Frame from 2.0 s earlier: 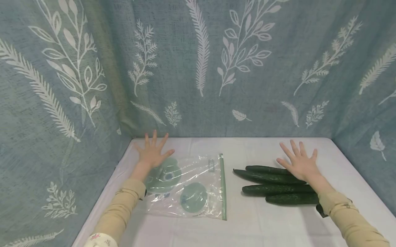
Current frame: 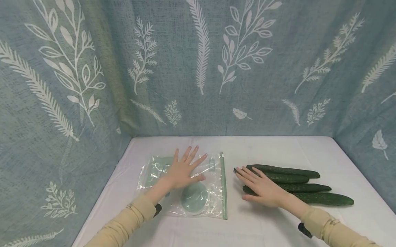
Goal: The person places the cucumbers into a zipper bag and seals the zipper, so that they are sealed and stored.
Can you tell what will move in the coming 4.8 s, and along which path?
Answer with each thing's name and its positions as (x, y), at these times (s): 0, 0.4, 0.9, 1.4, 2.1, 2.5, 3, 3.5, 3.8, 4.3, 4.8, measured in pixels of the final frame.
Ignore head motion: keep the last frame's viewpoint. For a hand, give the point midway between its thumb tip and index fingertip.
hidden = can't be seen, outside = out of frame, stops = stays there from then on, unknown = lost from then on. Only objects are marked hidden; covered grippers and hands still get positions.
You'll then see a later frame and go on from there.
left hand: (198, 164) (205, 171) (212, 182) (215, 191) (215, 195) (215, 196) (214, 194) (212, 190) (211, 188) stops
right hand: (230, 182) (226, 192) (223, 201) (221, 205) (211, 210) unknown

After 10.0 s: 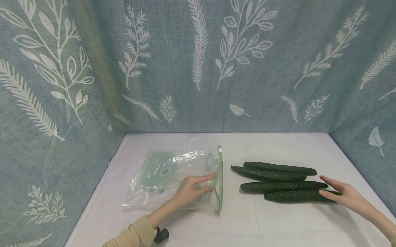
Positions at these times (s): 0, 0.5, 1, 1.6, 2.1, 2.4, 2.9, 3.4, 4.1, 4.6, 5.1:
dark green cucumber: (306, 197) (306, 197) (308, 196) (308, 196) (308, 197) (308, 197) (309, 197) (309, 195) (295, 189) (287, 189) (277, 189)
right hand: (308, 181) (315, 188) (318, 193) (318, 193) (318, 193) (319, 193) (320, 193) (321, 192) (305, 187) (300, 187) (289, 186)

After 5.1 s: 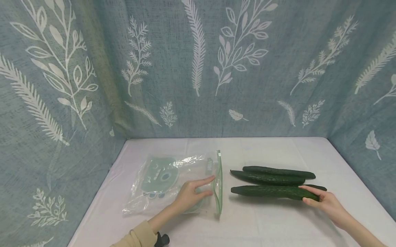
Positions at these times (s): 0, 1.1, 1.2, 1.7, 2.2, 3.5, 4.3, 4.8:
dark green cucumber: (275, 191) (253, 191) (250, 190) (237, 191) (222, 190) (190, 195) (180, 196) (179, 199)
right hand: (289, 190) (265, 189) (262, 189) (249, 190) (236, 189) (205, 189) (198, 193) (197, 193)

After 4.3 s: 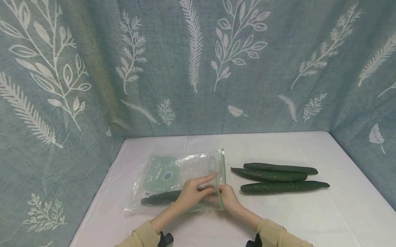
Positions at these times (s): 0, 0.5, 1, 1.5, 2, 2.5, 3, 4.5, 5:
right hand: (198, 192) (197, 193) (199, 196) (200, 198) (199, 196) (200, 196) (200, 195) (216, 193) (229, 192)

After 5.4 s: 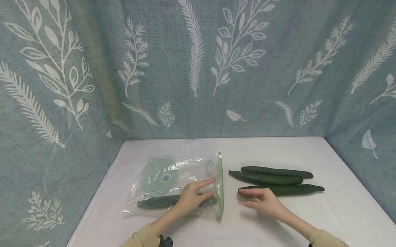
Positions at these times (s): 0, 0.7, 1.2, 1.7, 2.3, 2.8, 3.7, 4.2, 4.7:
right hand: (233, 193) (252, 186) (271, 179) (289, 178) (294, 181) (294, 184) (295, 188) stops

